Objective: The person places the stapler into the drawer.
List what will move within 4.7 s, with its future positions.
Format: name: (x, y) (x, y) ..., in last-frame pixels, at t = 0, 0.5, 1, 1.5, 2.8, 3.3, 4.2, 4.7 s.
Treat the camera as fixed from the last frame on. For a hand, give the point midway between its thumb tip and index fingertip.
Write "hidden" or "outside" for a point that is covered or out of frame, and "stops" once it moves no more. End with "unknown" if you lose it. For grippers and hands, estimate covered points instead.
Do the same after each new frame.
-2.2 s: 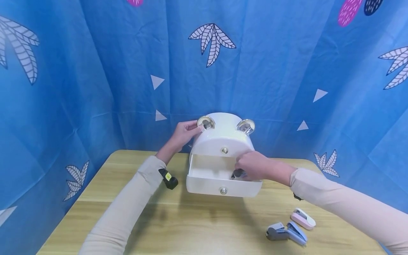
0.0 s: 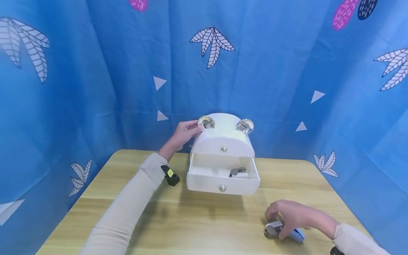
gray stapler with rounded end: (273, 229) (269, 228) (270, 227) (269, 225) (256, 202) (232, 167) (202, 167) (202, 173)
right hand: (272, 231) (270, 232) (272, 229) (271, 226) (258, 205) (232, 167) (202, 166) (202, 173)

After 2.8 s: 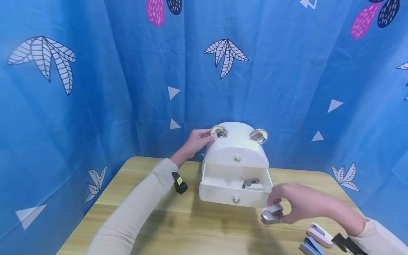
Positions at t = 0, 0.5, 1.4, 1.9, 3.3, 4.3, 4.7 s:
gray stapler with rounded end: (272, 215) (246, 177) (214, 175) (213, 181) (218, 177) stops
right hand: (274, 217) (246, 177) (215, 174) (214, 181) (229, 179) (233, 216) (231, 210)

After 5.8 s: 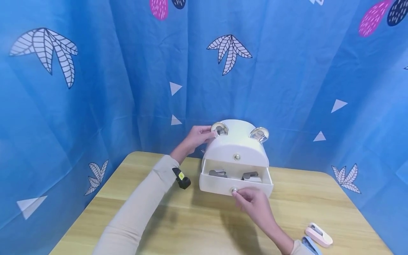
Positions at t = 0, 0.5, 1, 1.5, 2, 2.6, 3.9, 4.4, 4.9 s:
white rectangular drawer with knob: (235, 183) (235, 181) (235, 178) (235, 176) (235, 173) (235, 170) stops
right hand: (230, 196) (231, 193) (230, 190) (231, 185) (231, 181) (231, 179) (232, 187) (228, 186) (229, 185)

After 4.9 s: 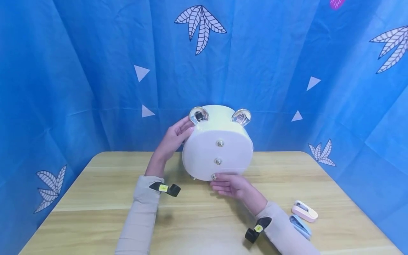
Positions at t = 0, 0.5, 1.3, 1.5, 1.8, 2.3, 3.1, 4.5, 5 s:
white curved drawer with knob: (215, 176) (215, 175) (216, 175) (216, 175) (217, 176) (216, 176) (216, 180) (220, 191) (220, 190)
right hand: (211, 177) (212, 177) (213, 179) (213, 179) (213, 179) (212, 179) (213, 185) (219, 205) (258, 186)

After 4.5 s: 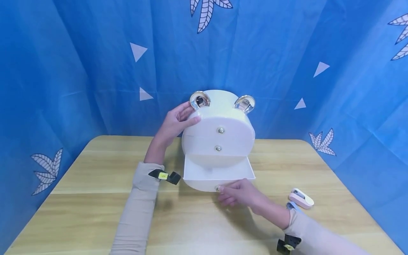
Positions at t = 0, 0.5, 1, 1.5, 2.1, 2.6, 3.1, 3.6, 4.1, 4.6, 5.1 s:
pink and white stapler: (301, 198) (301, 198) (301, 198) (300, 197) (287, 176) (255, 163) (245, 165) (243, 166) (241, 168) (208, 174) (208, 174)
right hand: (217, 193) (257, 176) (292, 188) (294, 196) (282, 177) (248, 164) (238, 166) (238, 166) (236, 168) (234, 167) (248, 167)

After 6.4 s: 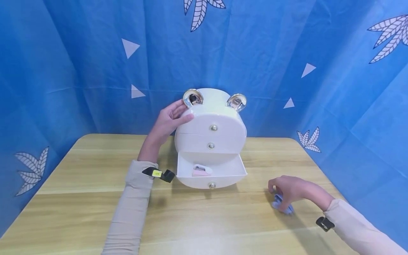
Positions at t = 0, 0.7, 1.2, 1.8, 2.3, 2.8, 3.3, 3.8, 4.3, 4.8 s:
blue stapler: (282, 205) (275, 189) (264, 173) (260, 145) (252, 139) (245, 149) (241, 157) (239, 160) (238, 162) (234, 163)
right hand: (274, 203) (270, 190) (259, 173) (256, 147) (247, 141) (237, 151) (233, 161) (234, 164) (235, 166) (232, 168)

